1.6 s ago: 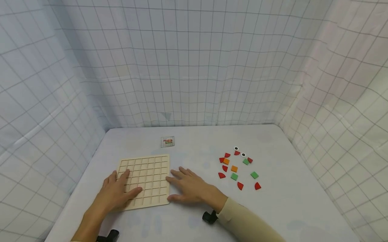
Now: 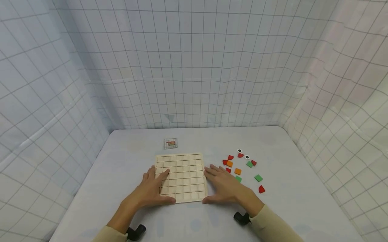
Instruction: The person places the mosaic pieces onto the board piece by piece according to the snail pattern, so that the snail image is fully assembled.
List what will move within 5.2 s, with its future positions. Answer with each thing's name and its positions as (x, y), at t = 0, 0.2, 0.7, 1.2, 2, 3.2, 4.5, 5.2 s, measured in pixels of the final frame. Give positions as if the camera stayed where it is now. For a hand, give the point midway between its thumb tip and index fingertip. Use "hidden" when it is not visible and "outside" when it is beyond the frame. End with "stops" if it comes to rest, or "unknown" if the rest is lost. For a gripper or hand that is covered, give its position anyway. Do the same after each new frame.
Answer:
wooden grid board: (180, 177) (186, 176) (195, 175) stops
white eye tile: (239, 151) (239, 151) (239, 151) (239, 151) (239, 151) (235, 150) (196, 158) (183, 162)
left hand: (166, 184) (171, 185) (177, 185) (176, 186) unknown
right hand: (197, 185) (202, 184) (212, 184) (220, 168) (229, 155) (228, 151) (189, 160) (176, 163)

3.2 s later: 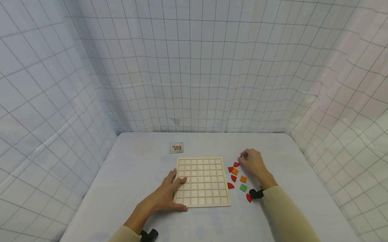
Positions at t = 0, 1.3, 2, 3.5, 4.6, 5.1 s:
white eye tile: (242, 157) (202, 164) (189, 167) stops
right hand: (233, 157) (195, 165) (182, 167) (208, 166) (245, 163) (245, 163)

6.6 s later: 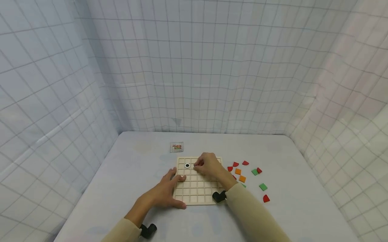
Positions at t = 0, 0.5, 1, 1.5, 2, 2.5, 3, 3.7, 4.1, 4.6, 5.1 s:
red quarter-circle tile: (236, 164) (236, 164) (236, 164) (236, 164) (236, 164) (236, 164) (234, 163) (233, 158) (227, 157) (215, 160) (204, 163)
right hand: (188, 167) (189, 166) (187, 166) (196, 162) (225, 162) (227, 164) (225, 163) (227, 157) (222, 156) (210, 158) (199, 161)

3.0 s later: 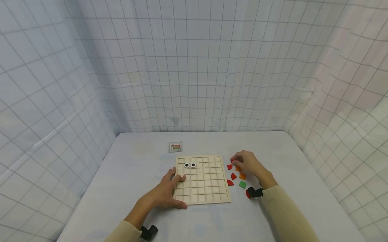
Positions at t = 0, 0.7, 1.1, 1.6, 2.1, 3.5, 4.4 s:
red quarter-circle tile: (233, 161) (233, 156) (227, 156) (215, 159) (203, 163) (187, 171) (187, 172)
right hand: (225, 162) (227, 156) (221, 155) (209, 157) (198, 161) (181, 169) (181, 168)

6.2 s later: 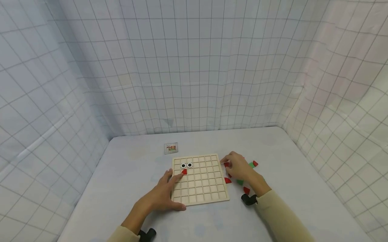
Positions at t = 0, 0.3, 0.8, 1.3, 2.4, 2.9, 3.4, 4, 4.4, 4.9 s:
red quarter-circle tile: (227, 164) (227, 164) (227, 164) (227, 162) (203, 165) (192, 169) (190, 171) stops
right hand: (217, 166) (218, 166) (218, 166) (218, 161) (196, 164) (185, 167) (183, 170) (183, 170) (184, 172) (186, 173)

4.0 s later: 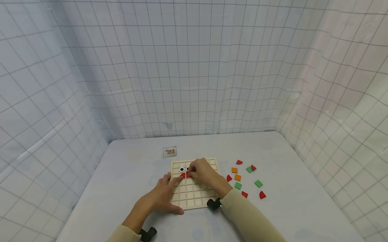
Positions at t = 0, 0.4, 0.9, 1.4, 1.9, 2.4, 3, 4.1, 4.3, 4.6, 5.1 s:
right hand: (182, 173) (182, 175) (185, 177) (194, 176) (220, 173) (239, 168) stops

